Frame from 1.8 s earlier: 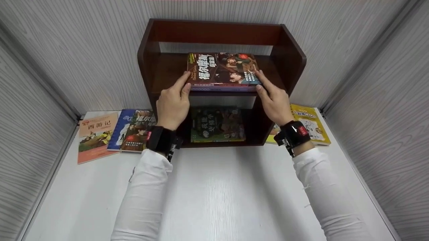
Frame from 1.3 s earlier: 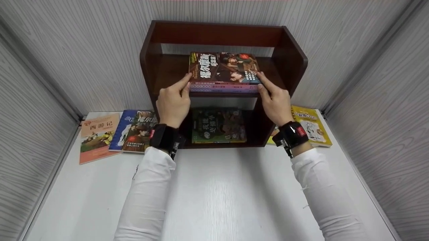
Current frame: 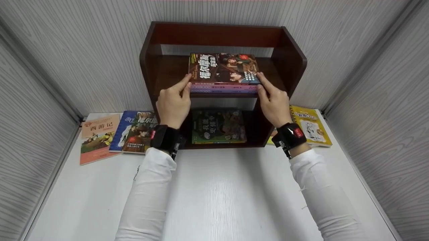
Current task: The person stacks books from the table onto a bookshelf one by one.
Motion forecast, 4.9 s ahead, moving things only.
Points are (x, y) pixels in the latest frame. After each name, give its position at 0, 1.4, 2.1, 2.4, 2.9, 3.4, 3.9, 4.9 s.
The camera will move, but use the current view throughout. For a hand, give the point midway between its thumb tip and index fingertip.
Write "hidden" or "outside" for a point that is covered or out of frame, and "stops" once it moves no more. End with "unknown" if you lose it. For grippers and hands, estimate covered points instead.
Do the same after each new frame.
yellow cartoon diary book: (309, 127) (309, 127) (310, 125) (310, 130) (310, 134) (310, 135) (307, 137) (312, 140)
left hand: (188, 75) (209, 161) (207, 179) (208, 180) (207, 181) (207, 182) (207, 182) (210, 184)
right hand: (255, 75) (279, 136) (293, 138) (294, 142) (295, 145) (296, 144) (307, 150) (326, 151)

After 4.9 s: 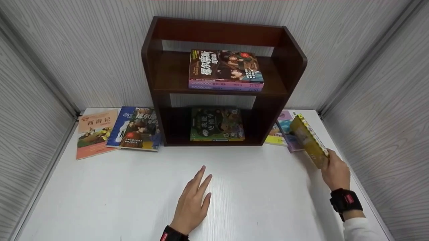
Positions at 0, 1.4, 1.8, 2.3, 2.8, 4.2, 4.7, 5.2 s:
yellow cartoon diary book: (310, 139) (248, 168) (225, 174) (221, 175) (221, 166) (219, 150) (220, 137) (219, 134)
left hand: (208, 181) (207, 167) (190, 159) (191, 165) (185, 161) (195, 153) (198, 139) (197, 136)
right hand: (322, 150) (265, 174) (243, 181) (236, 186) (246, 171) (238, 153) (235, 141) (236, 138)

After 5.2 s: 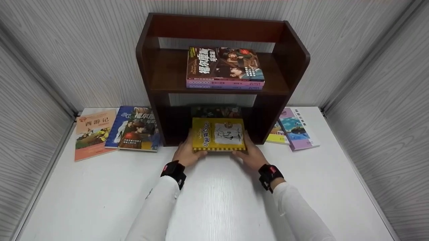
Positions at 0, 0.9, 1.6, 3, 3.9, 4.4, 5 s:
yellow cartoon diary book: (219, 134) (218, 126) (218, 123) stops
left hand: (197, 136) (194, 133) (192, 134) (195, 135) (197, 136) (197, 144) (202, 164)
right hand: (236, 137) (239, 133) (239, 131) (237, 132) (237, 132) (253, 141) (288, 135)

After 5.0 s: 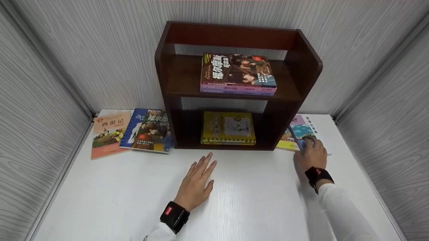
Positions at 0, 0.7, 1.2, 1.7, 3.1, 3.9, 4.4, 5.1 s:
pink and white book with whale picture: (307, 133) (307, 138) (308, 141) (307, 147) (257, 172) (235, 178) (235, 167) (239, 153)
left hand: (212, 167) (215, 173) (214, 176) (215, 178) (219, 173) (209, 164) (205, 158) (203, 148)
right hand: (298, 142) (306, 148) (307, 152) (314, 158) (270, 175) (248, 181) (251, 170) (266, 153)

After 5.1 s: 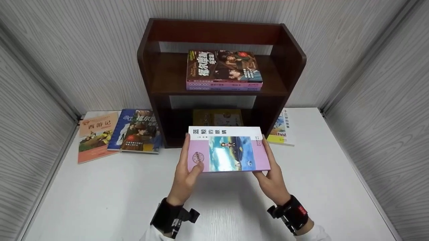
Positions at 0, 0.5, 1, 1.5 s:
pink and white book with whale picture: (228, 149) (231, 127) (232, 88) (228, 75)
left hand: (192, 146) (195, 126) (199, 88) (197, 74)
right hand: (255, 148) (258, 131) (261, 93) (252, 77)

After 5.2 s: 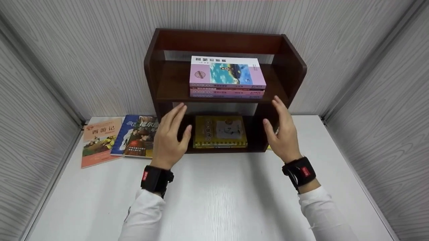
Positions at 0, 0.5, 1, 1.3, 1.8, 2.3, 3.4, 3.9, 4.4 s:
dark illustrated detective book with black back: (141, 136) (141, 136) (141, 136) (146, 136) (146, 136) (142, 140) (143, 164) (200, 161) (222, 170)
left hand: (186, 113) (163, 146) (128, 149) (130, 148) (129, 148) (119, 148) (111, 182) (161, 179) (201, 179)
right hand: (266, 107) (255, 143) (250, 163) (250, 168) (251, 169) (254, 169) (247, 172) (239, 173) (242, 167)

